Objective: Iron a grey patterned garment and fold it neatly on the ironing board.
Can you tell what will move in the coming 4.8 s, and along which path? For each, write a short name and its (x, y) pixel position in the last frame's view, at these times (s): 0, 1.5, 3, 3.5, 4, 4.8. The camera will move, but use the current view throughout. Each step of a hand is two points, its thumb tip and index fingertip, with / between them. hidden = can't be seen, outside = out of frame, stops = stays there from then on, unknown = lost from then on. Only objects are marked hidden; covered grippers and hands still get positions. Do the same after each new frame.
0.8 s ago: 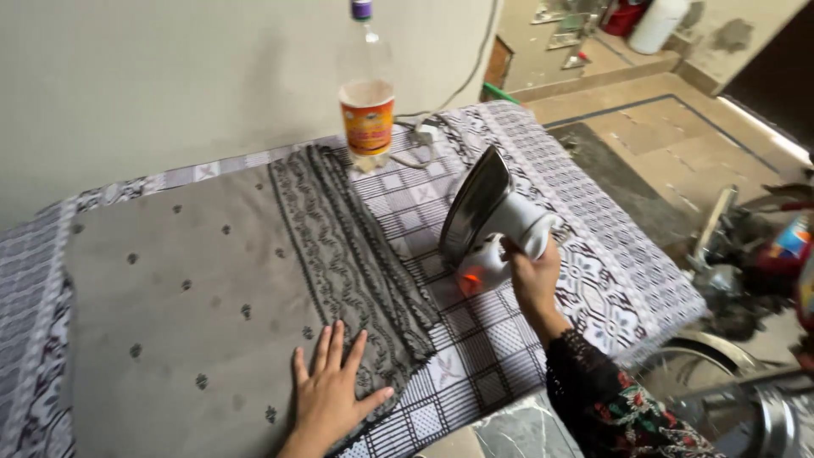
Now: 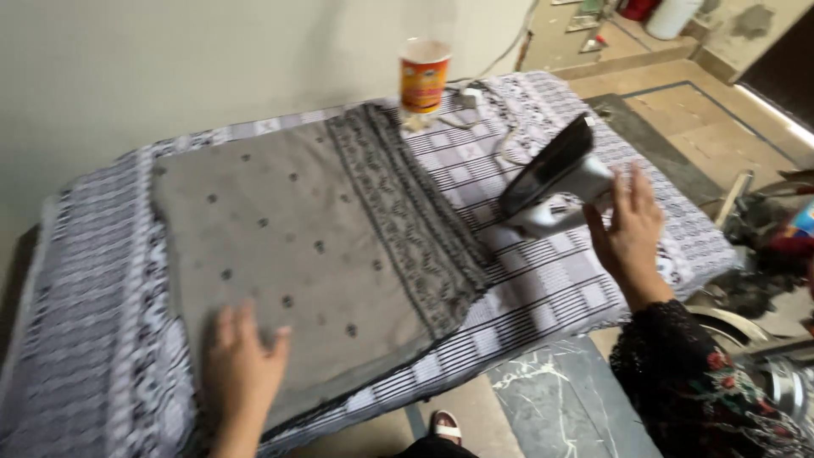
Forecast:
grey embroidered garment: (312, 254) (321, 247) (279, 200) (313, 204) (484, 223) (447, 167)
left hand: (289, 334)/(252, 304) (229, 339)/(261, 335) (230, 268)/(216, 261) (310, 282)/(296, 251) (285, 302)/(298, 287) outside/(6, 150)
right hand: (585, 207)/(617, 167) (270, 392)/(251, 357) (231, 286)/(235, 271) (447, 225)/(439, 204) outside outside

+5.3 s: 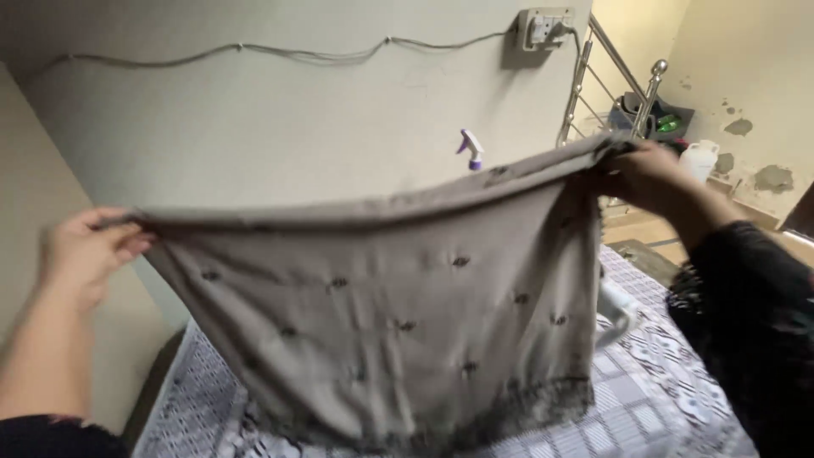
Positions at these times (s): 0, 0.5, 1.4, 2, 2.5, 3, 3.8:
grey embroidered garment: (401, 312) (307, 195) (339, 397) (339, 384) (340, 368) (326, 372) (259, 421)
left hand: (132, 225)/(133, 213) (7, 161)/(2, 140) outside (187, 344)/(187, 345) (245, 442)/(237, 431) (352, 450)/(368, 450) outside/(165, 435)
right hand: (599, 168)/(599, 161) (539, 128)/(539, 107) (542, 363)/(531, 355) (482, 296)/(484, 293) (436, 346)/(441, 319) (340, 337)/(336, 299) (263, 346)/(254, 355)

